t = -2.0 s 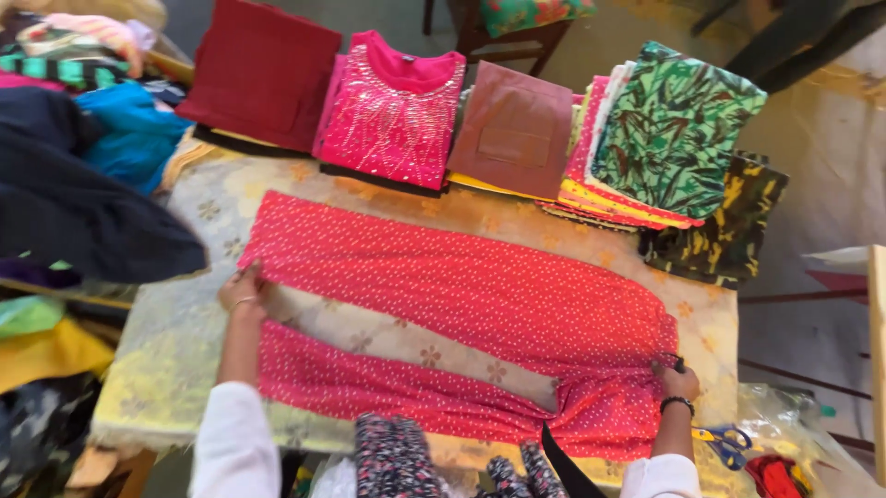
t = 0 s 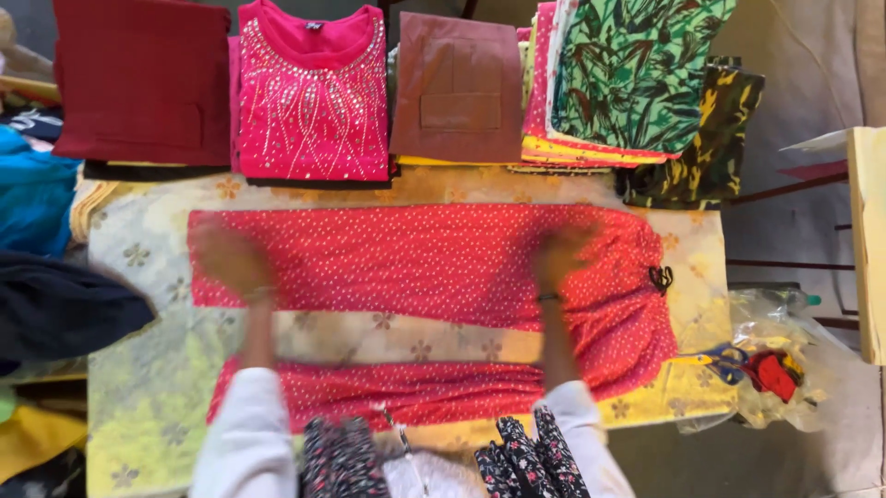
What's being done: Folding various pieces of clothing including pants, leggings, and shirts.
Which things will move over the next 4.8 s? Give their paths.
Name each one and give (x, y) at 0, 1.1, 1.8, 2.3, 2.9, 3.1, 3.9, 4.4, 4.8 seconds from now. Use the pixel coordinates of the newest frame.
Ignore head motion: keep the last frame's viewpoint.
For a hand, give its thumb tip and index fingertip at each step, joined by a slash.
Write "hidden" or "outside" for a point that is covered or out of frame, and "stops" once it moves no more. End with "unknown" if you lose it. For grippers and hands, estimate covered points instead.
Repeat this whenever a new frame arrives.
red polka-dot pants: (478, 284) (478, 284) (478, 284) (478, 284) (495, 270) (493, 271) (474, 266) stops
left hand: (237, 229)/(201, 219) (258, 236)/(245, 206) (243, 228)/(227, 199) (237, 237)/(223, 214) (232, 230)/(224, 209) (224, 229)/(208, 201) (348, 254)/(337, 227) stops
right hand: (591, 232)/(615, 210) (426, 246)/(441, 215) (311, 254)/(316, 215) (552, 211)/(566, 184) (657, 202)/(685, 203) (654, 211)/(670, 216) (613, 225)/(633, 201) (615, 220)/(634, 196) (542, 235)/(551, 202)

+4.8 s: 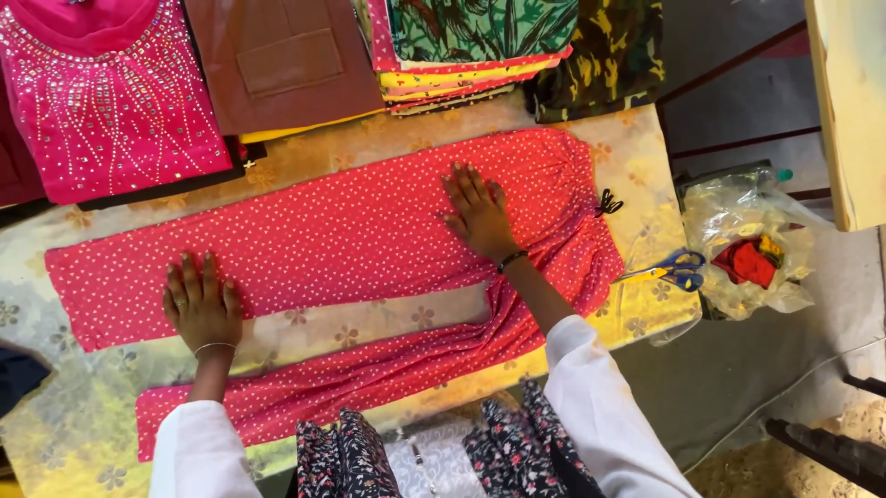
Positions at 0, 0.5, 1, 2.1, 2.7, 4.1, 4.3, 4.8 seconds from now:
left hand: (226, 281)/(206, 253) (226, 284)/(207, 256) (223, 286)/(204, 258) (255, 284)/(236, 256) (3, 313)/outside (139, 315)/(116, 307) (238, 300)/(216, 270) (235, 292)/(212, 280)
right hand: (445, 216)/(447, 178) (529, 178)/(543, 149) (421, 236)/(423, 201) (488, 202)/(515, 175) (356, 232)/(383, 199) (342, 257)/(365, 226) (343, 255)/(366, 224) (345, 242)/(369, 210)

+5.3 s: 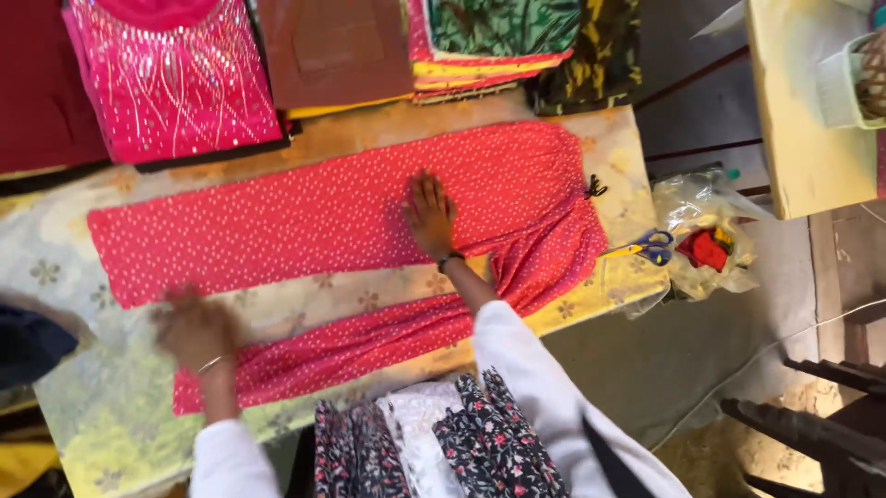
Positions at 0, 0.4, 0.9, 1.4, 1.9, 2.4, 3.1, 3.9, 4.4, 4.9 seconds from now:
red polka-dot pants: (408, 235) (433, 244) (433, 242) (422, 220) (442, 200) (436, 207) (435, 232) (438, 221) (435, 230) (434, 230)
left hand: (212, 301)/(179, 294) (173, 294)/(141, 278) (167, 226)/(165, 220) (149, 219)/(138, 206) (278, 391)/(264, 363) (246, 378)/(215, 362) (239, 390)/(239, 363) (214, 384)/(224, 352) (216, 373)/(203, 340) (202, 397)/(207, 349)
right hand: (403, 205)/(417, 175) (545, 170)/(541, 147) (558, 133)/(555, 128) (543, 119)/(549, 104) (621, 238)/(622, 225) (511, 249)/(501, 249) (503, 297)/(499, 287) (488, 329)/(485, 325) stops

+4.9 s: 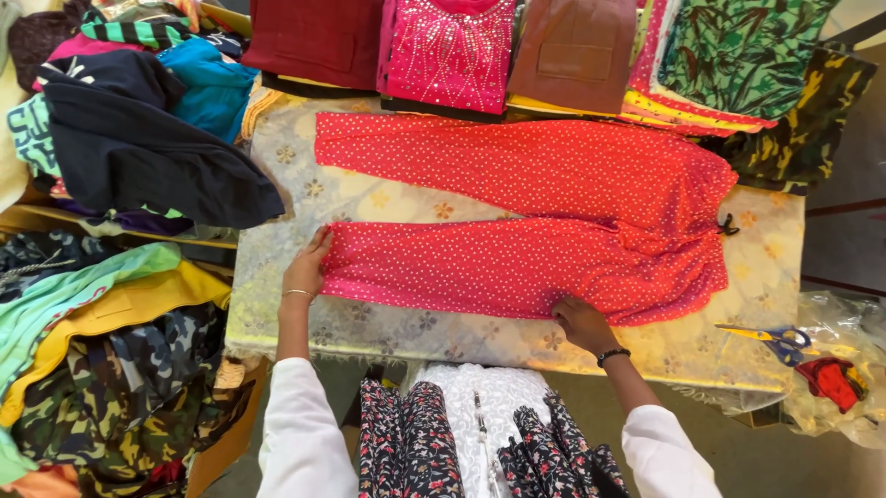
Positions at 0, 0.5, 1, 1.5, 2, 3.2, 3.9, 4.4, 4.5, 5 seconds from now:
red polka-dot pants: (543, 217) (542, 223) (542, 223) (542, 223) (542, 223) (526, 212) (546, 219) (554, 276) (552, 280) (556, 230)
left hand: (313, 267)/(333, 230) (446, 277)/(445, 253) (393, 260)/(377, 244) (350, 275)/(331, 254) (421, 278)/(410, 252) (573, 320)/(584, 308) (483, 309)/(481, 295) (401, 368)/(405, 340) (389, 374)/(391, 343) (444, 270)/(448, 257)
right hand: (559, 320)/(556, 314) (457, 279)/(458, 249) (490, 271)/(503, 247) (576, 275)/(586, 268) (594, 281)/(612, 256) (730, 282)/(744, 278) (747, 298)/(737, 281) (737, 335)/(733, 328) (736, 333)/(729, 323) (717, 234)/(724, 229)

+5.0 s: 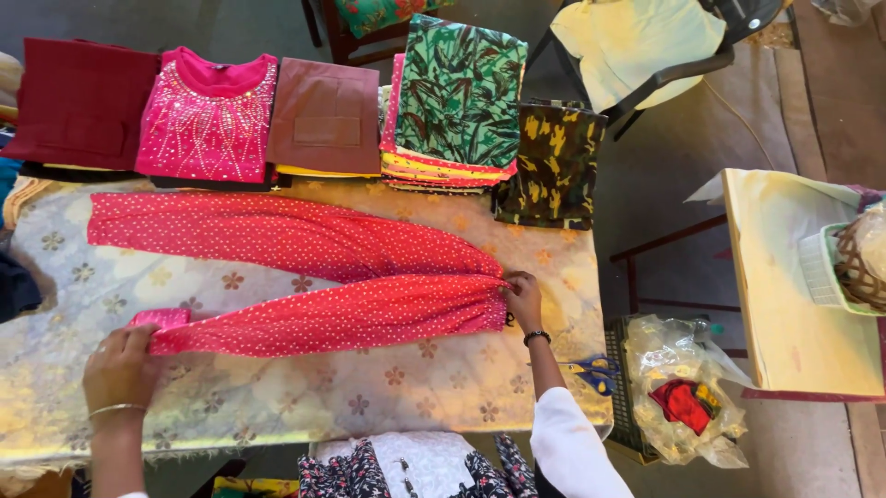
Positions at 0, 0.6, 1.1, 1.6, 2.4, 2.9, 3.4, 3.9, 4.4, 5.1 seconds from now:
red polka-dot pants: (339, 297) (347, 301) (419, 323) (420, 314) (422, 317) (423, 296) (437, 312) (396, 326) (375, 349) (369, 328)
left hand: (149, 346)/(151, 332) (181, 342)/(172, 335) (225, 402)/(227, 393) (236, 335)/(248, 325) (226, 259)/(213, 257) (243, 261)/(247, 246) (193, 373)/(216, 352) (109, 389)/(140, 324) (154, 342)/(169, 318) (138, 317)/(148, 298)
right hand: (501, 286)/(506, 281) (509, 298)/(512, 295) (597, 309)/(608, 305) (390, 329)/(389, 303) (217, 330)/(219, 324) (471, 298)/(464, 275) (569, 309)/(556, 288) (563, 297)/(550, 276) (155, 373)/(143, 356) (187, 296)/(177, 275)

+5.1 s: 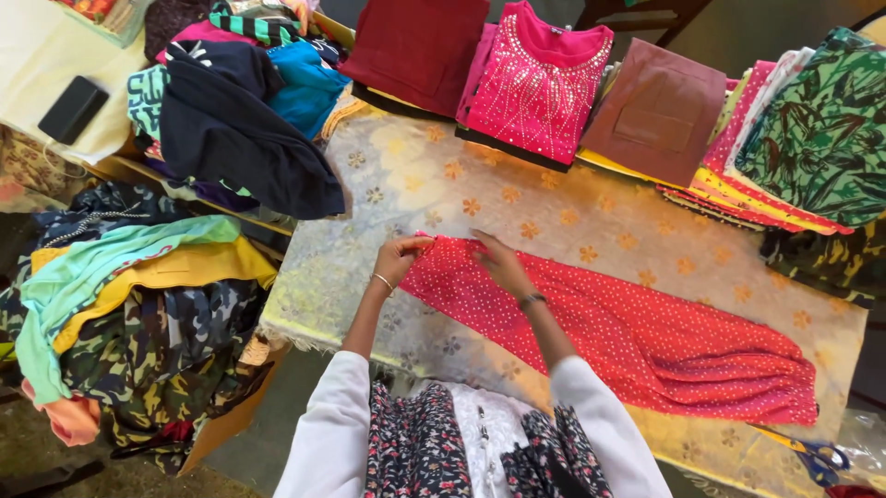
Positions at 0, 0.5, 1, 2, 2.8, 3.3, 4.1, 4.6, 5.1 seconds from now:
red polka-dot pants: (609, 329) (619, 331) (614, 307) (561, 286) (556, 282) (561, 285) (596, 240) (587, 248) (581, 268)
left hand: (416, 255)/(430, 241) (448, 260)/(445, 227) (433, 221)/(441, 207) (382, 174)/(384, 169) (373, 183)/(374, 175) (378, 187)/(381, 177) (395, 168)/(385, 148) (401, 216)/(396, 210) (389, 247)/(398, 246)
right hand: (475, 254)/(472, 232) (455, 244)/(451, 233) (494, 263)/(503, 246) (607, 319)/(608, 311) (624, 284)/(629, 280) (618, 278)/(625, 260) (754, 277)/(751, 265) (686, 322)/(685, 320) (665, 338)/(660, 329)

